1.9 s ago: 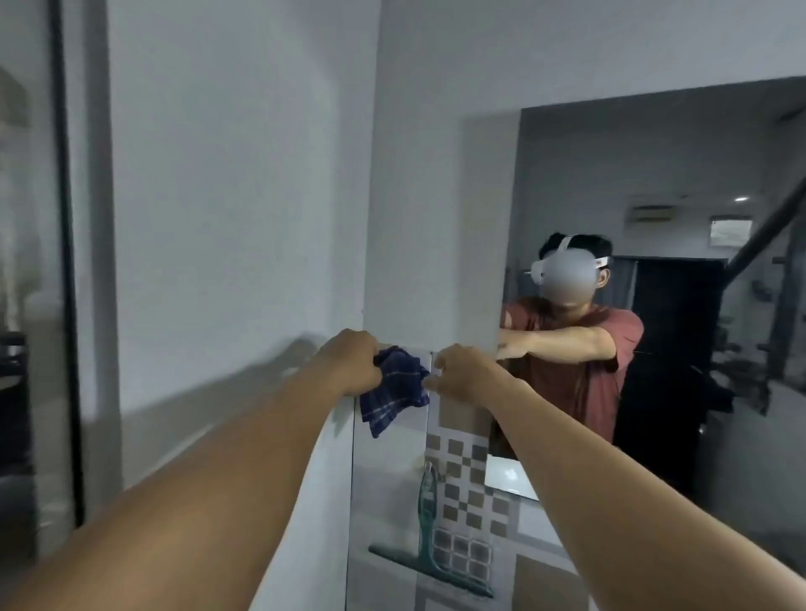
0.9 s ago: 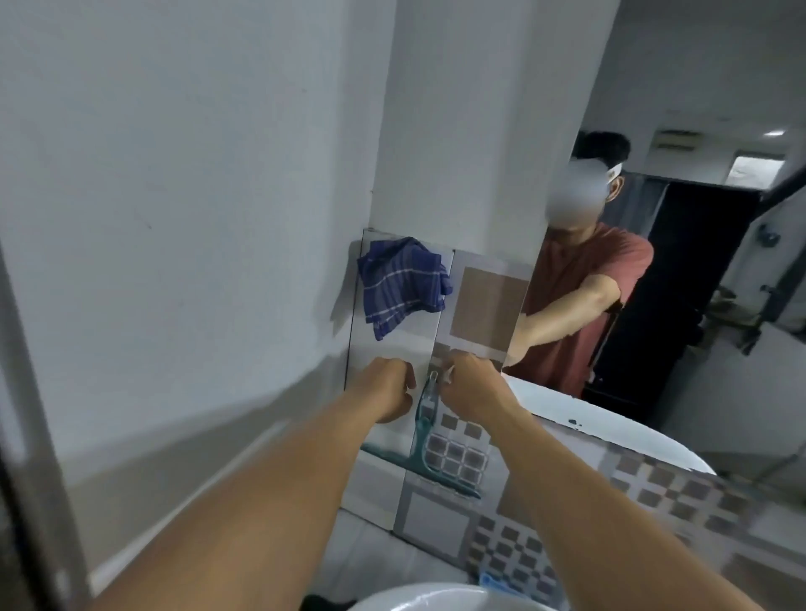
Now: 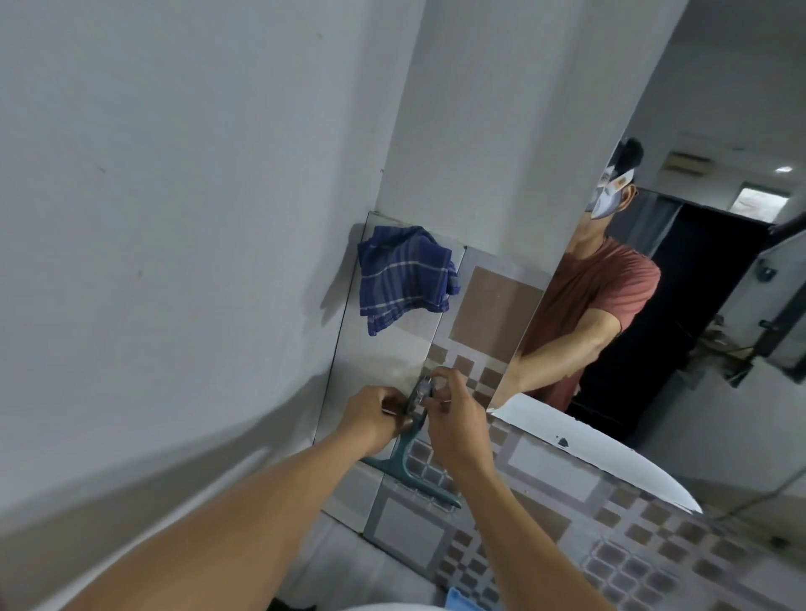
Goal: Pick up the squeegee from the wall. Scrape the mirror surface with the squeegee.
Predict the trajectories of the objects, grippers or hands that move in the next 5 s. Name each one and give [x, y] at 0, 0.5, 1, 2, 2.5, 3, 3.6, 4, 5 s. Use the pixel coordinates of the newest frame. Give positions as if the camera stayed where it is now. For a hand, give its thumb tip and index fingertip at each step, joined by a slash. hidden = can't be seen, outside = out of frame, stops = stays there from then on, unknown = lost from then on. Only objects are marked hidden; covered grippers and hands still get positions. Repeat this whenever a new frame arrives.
teal squeegee: [401, 451] [401, 447] [438, 461] [794, 326] outside outside outside outside outside
left hand: [411, 422]/[414, 411] [413, 406]/[411, 384] [459, 390]/[464, 361] outside outside outside [744, 141]/[749, 70] [682, 265]/[677, 168] [635, 303]/[667, 214]
right hand: [436, 400]/[432, 372] [443, 387]/[434, 352] [493, 367]/[489, 328] outside outside outside outside outside outside

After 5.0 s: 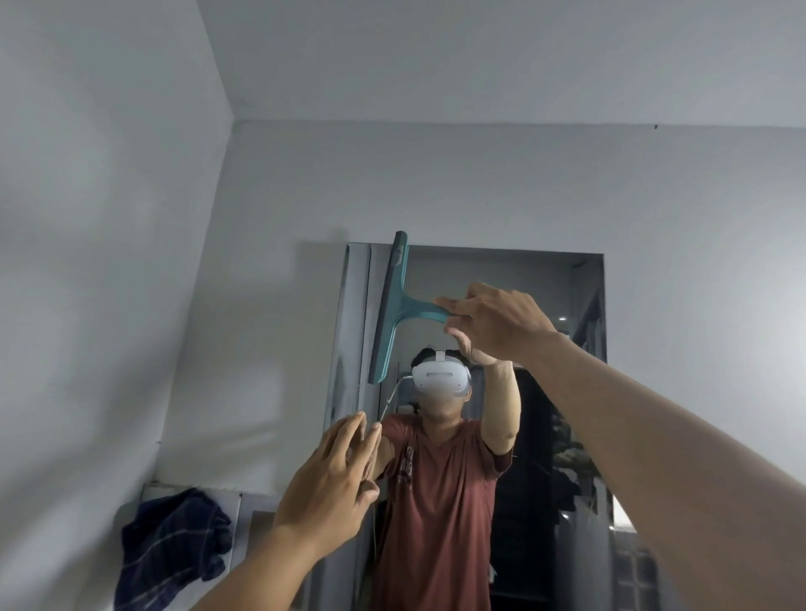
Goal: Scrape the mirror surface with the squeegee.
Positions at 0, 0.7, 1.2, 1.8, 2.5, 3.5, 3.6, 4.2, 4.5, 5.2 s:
teal squeegee: [405, 307] [468, 306] [486, 308] [552, 305] [553, 347] [477, 387] [469, 387] [400, 381] [382, 387] [420, 420]
left hand: [377, 506]/[373, 432] [374, 503]/[371, 432] [372, 499]/[370, 430] [369, 512]/[370, 435] [360, 529]/[362, 457] [331, 550]/[348, 484] [329, 558]/[347, 484] [325, 577]/[339, 500] [325, 582]/[340, 501] [323, 587]/[332, 505]
right hand: [446, 314]/[432, 292] [516, 326]/[507, 303] [537, 325]/[525, 302] [591, 335]/[588, 312] [558, 388]/[557, 379] [442, 401]/[466, 409] [436, 401]/[463, 407] [369, 413]/[411, 398] [373, 430]/[404, 399] [457, 454]/[458, 411]

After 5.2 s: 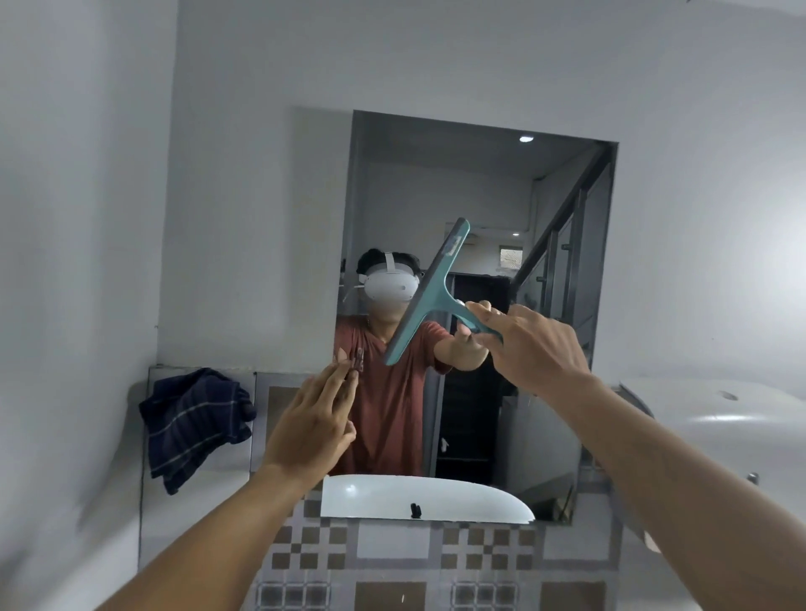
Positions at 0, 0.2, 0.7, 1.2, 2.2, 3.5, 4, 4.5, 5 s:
teal squeegee: [440, 299] [442, 299] [462, 298] [527, 310] [541, 355] [420, 394] [408, 421] [448, 445] [497, 438]
left hand: [344, 443]/[348, 378] [356, 429]/[349, 376] [353, 350]/[371, 292] [363, 353]/[378, 276] [365, 353]/[377, 277] [355, 309]/[372, 263] [352, 310]/[372, 264] [365, 335]/[378, 285] [374, 361]/[391, 299]
right hand: [478, 327]/[474, 291] [483, 322]/[475, 291] [510, 319]/[496, 288] [566, 349]/[558, 316] [540, 399]/[556, 368] [395, 442]/[422, 411] [429, 472]/[434, 425] [491, 479]/[476, 435] [542, 481]/[530, 442]

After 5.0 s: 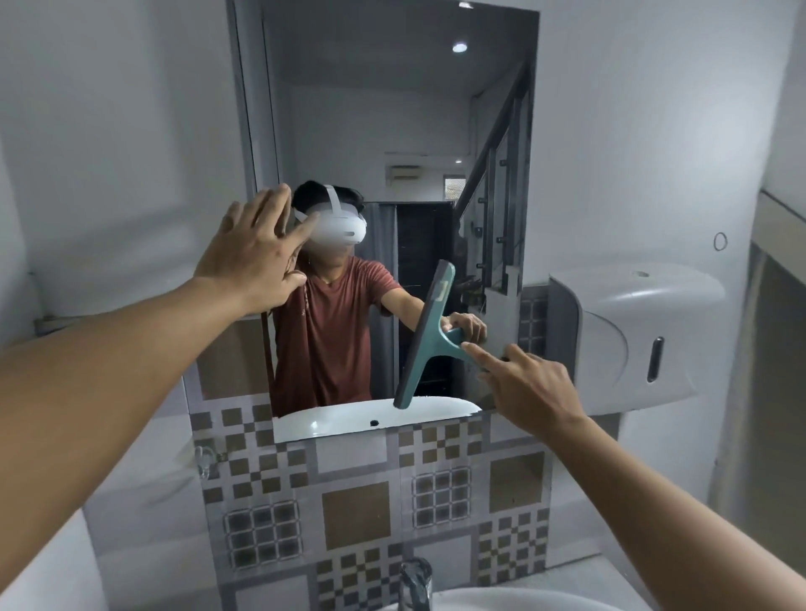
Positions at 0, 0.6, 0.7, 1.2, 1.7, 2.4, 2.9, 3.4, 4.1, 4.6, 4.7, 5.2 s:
teal squeegee: [438, 341] [484, 354] [483, 357] [463, 383] [387, 370] [321, 400] [350, 412] [379, 400] [447, 386] [480, 401] [480, 405] [440, 429]
left hand: [303, 281]/[312, 212] [303, 282]/[312, 211] [300, 282]/[307, 210] [287, 283]/[295, 221] [280, 269]/[286, 217] [279, 271]/[286, 218] [282, 272]/[289, 222] [295, 297]/[295, 236] [293, 299]/[294, 236] [292, 299]/[295, 237] stops
right hand: [482, 373]/[470, 340] [500, 396]/[504, 363] [496, 401]/[501, 370] [445, 418]/[461, 404] [358, 404]/[372, 391] [327, 452]/[342, 404] [388, 438]/[374, 397] [433, 422]/[407, 390] [490, 416]/[474, 378] [492, 449]/[494, 416] [487, 454]/[489, 421] [415, 456]/[406, 463]

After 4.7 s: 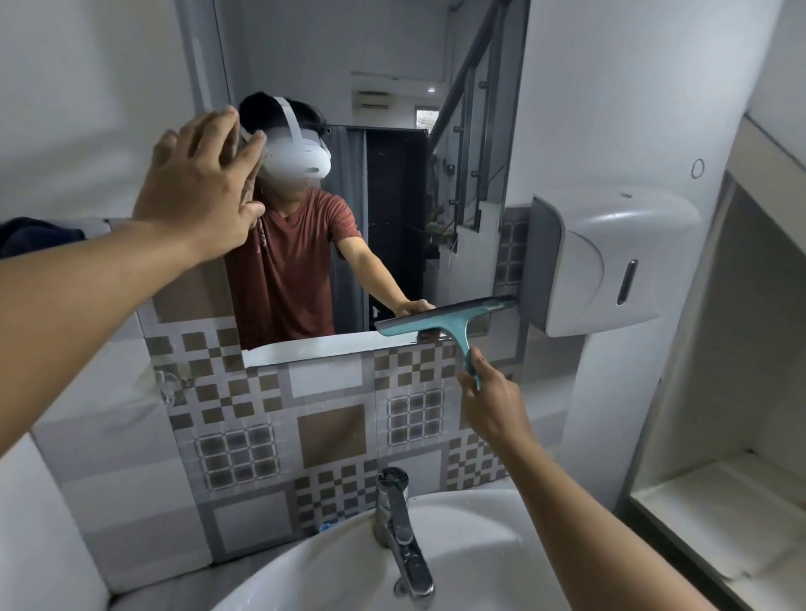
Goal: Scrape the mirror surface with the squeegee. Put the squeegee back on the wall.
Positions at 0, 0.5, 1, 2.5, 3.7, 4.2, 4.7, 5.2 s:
teal squeegee: [457, 328] [400, 353] [266, 387] hidden hidden hidden outside outside
left hand: [254, 209]/[253, 131] [251, 215]/[248, 134] [252, 208]/[251, 130] [345, 383]/[357, 352] [235, 348]/[246, 317] [170, 394]/[165, 342] [131, 436]/[119, 394] [154, 409]/[146, 369]
right hand: [462, 373]/[465, 343] [392, 376]/[383, 383] [304, 402]/[296, 409] [394, 403]/[376, 363] [276, 327]/[259, 252] [198, 375]/[179, 312] [147, 418]/[137, 370] [176, 393]/[161, 377]

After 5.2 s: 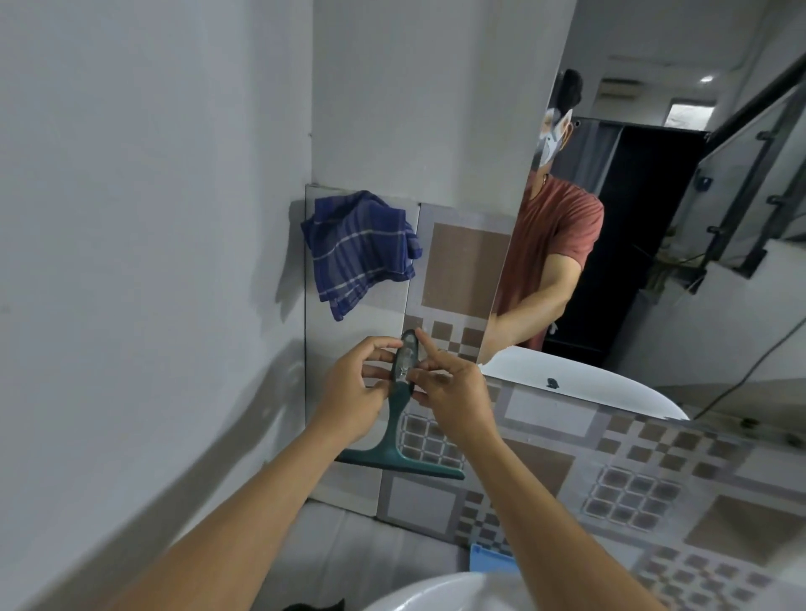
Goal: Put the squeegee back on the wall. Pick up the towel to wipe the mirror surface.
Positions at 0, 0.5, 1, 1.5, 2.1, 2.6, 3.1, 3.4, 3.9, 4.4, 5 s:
teal squeegee: [389, 440] [379, 414] [404, 431] [404, 431] [404, 431] [404, 431] [404, 431] [404, 431] hidden hidden hidden
blue plaid towel: [359, 248] [359, 248] [359, 248] [369, 240] [361, 253] [359, 233] [496, 206] [682, 175] outside outside outside
left hand: [397, 383]/[405, 347] [386, 402]/[397, 366] [384, 402]/[389, 365] [354, 244]/[359, 228] [331, 200]/[346, 200] [333, 139]/[361, 143] [474, 67]/[502, 80] [730, 3]/[744, 16] outside [633, 103]/[621, 3] [625, 232]/[640, 128]
right hand: [415, 375]/[410, 356] [411, 398]/[408, 360] [426, 395]/[418, 361] [427, 250]/[421, 237] [412, 219]/[384, 224] [398, 186]/[396, 189] [582, 87]/[576, 74] outside outside outside outside

